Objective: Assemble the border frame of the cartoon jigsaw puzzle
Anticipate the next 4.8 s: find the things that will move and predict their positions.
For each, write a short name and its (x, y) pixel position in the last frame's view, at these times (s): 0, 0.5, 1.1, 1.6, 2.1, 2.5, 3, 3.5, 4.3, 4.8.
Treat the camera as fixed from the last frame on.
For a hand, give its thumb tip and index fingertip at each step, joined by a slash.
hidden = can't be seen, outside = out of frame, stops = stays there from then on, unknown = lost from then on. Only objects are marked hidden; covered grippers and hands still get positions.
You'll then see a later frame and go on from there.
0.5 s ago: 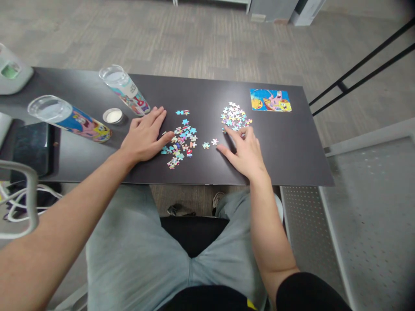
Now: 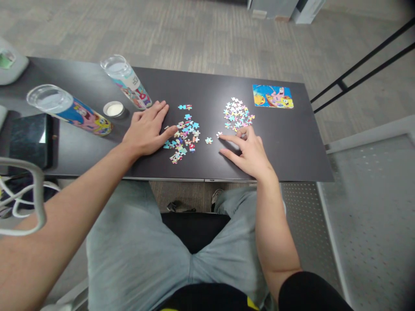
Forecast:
pile of pastel pink puzzle pieces: (237, 115) (237, 115) (237, 115) (236, 115) (236, 114) (233, 111) (231, 108) (234, 113) stops
pile of turquoise puzzle pieces: (184, 136) (184, 136) (184, 137) (189, 127) (196, 122) (197, 120) (200, 120) (199, 126) (197, 125) (192, 122)
left hand: (177, 123)/(168, 106) (177, 123)/(169, 106) (192, 165)/(171, 120) (202, 137)/(185, 108) (203, 129)/(198, 111) (204, 128)/(199, 111) (205, 128)/(198, 107) (199, 141)/(186, 107) (185, 140)/(182, 116) (167, 142)/(168, 134)
right hand: (221, 150)/(219, 137) (213, 152)/(209, 140) (235, 138)/(244, 118) (229, 140)/(244, 117) (228, 137)/(231, 119) (216, 142)/(223, 119) (216, 133)/(229, 107) (202, 143)/(204, 121) (203, 144)/(210, 122) (204, 144)/(202, 128)

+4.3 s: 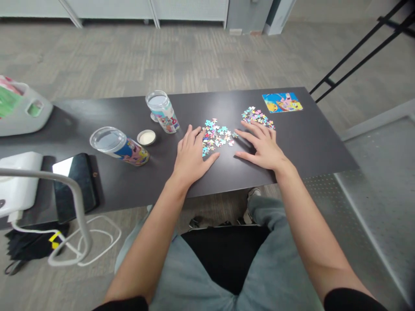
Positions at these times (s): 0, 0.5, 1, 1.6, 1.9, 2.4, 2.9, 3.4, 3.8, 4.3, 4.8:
red and white puzzle piece: hidden (231, 142) (232, 142) (232, 141) (232, 144) (231, 149) (229, 154) (214, 158) stops
left hand: (215, 153)/(206, 131) (200, 158)/(199, 150) (208, 161)/(211, 154) (225, 171)/(227, 157) (217, 164)/(220, 149) (215, 165)/(218, 157) (213, 163)/(215, 154) (200, 155)/(202, 146) (199, 152)/(197, 138) (192, 149)/(197, 139) (197, 150)/(197, 140)
right hand: (233, 154)/(232, 133) (234, 153)/(228, 139) (236, 152)/(229, 146) (236, 150)/(231, 139) (237, 150)/(230, 145) (235, 152)/(231, 148) (233, 157)/(230, 155) (233, 161)/(228, 155) (222, 175)/(214, 169) (212, 143)/(210, 140) (206, 136)/(207, 131)

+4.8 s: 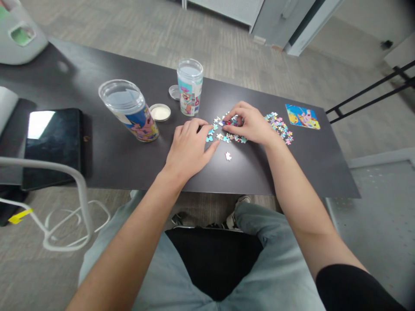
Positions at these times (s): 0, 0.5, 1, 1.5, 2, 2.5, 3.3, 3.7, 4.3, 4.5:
red and white puzzle piece: (228, 156) (228, 156) (228, 156) (228, 156) (220, 149) (218, 150) (220, 153) stops
dark blue and white puzzle piece: (225, 124) (222, 121) (223, 126) (223, 156) (222, 157) (222, 157) stops
left hand: (212, 141)/(213, 130) (228, 155)/(227, 146) (211, 144)/(213, 142) (208, 141)/(213, 139) (217, 154)/(218, 146) (216, 153)/(216, 143) (219, 156)/(211, 142) (215, 150)/(210, 142) (205, 136)/(208, 137) (205, 136)/(208, 138)
right hand: (223, 129)/(224, 124) (222, 126)/(220, 122) (221, 131)/(223, 125) (221, 163)/(224, 154) (218, 149)/(224, 144) (217, 150)/(222, 144) (235, 122)/(237, 120) (250, 108)/(247, 106) (240, 113)/(233, 110) (242, 112)/(236, 108)

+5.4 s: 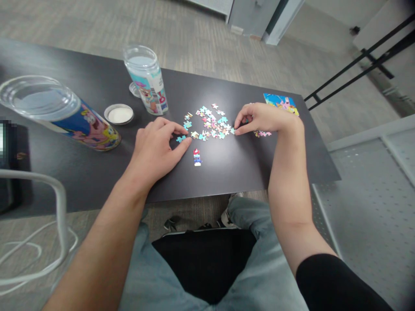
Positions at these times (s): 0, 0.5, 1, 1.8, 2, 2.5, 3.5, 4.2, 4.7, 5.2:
pale blue-green puzzle piece: (233, 130) (227, 142) (225, 149) (226, 154) stops
left hand: (185, 140)/(185, 138) (185, 141)/(185, 136) (185, 140)/(185, 134) (169, 132)/(180, 128) (178, 136)/(188, 129) (183, 138)/(192, 131) (199, 150)/(199, 128) (201, 153)/(201, 132) (188, 138)/(186, 124) (174, 137)/(179, 129)
right hand: (233, 137)/(236, 132) (227, 145)/(228, 141) (225, 150)/(226, 145) (226, 140)/(224, 126) (227, 138)/(224, 127) (232, 134)/(227, 130) (224, 139)/(221, 126) stops

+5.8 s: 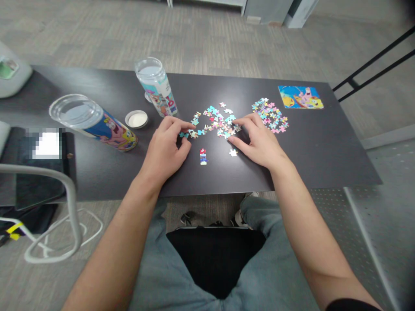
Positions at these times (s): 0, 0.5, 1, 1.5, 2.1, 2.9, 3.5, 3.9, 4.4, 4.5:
left hand: (183, 138)/(194, 130) (186, 137)/(195, 132) (192, 137)/(197, 135) (186, 136)/(195, 136) (192, 136)/(193, 135) (198, 139)/(207, 133) (200, 140)/(196, 115) (200, 137)/(200, 117) (209, 142)/(210, 126) (208, 142)/(210, 126)

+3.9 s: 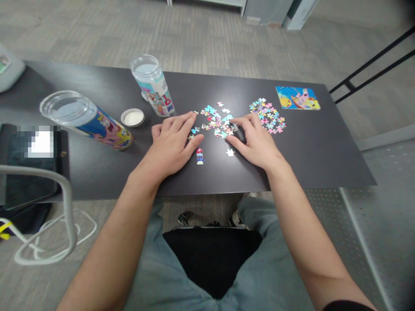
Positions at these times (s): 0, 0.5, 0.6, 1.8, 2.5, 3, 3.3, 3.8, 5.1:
left hand: (197, 137)/(198, 116) (206, 141)/(207, 125) (205, 142)/(207, 126) (198, 146)/(207, 119) (196, 148)/(207, 118) (197, 151)/(206, 117) (196, 153)/(205, 116) (198, 153)/(206, 117) (204, 151)/(209, 116)
right hand: (228, 138)/(228, 124) (226, 137)/(226, 124) (226, 137)/(225, 124) (223, 146)/(219, 132) (221, 148)/(214, 139) (216, 152)/(210, 140) (215, 152)/(212, 138) stops

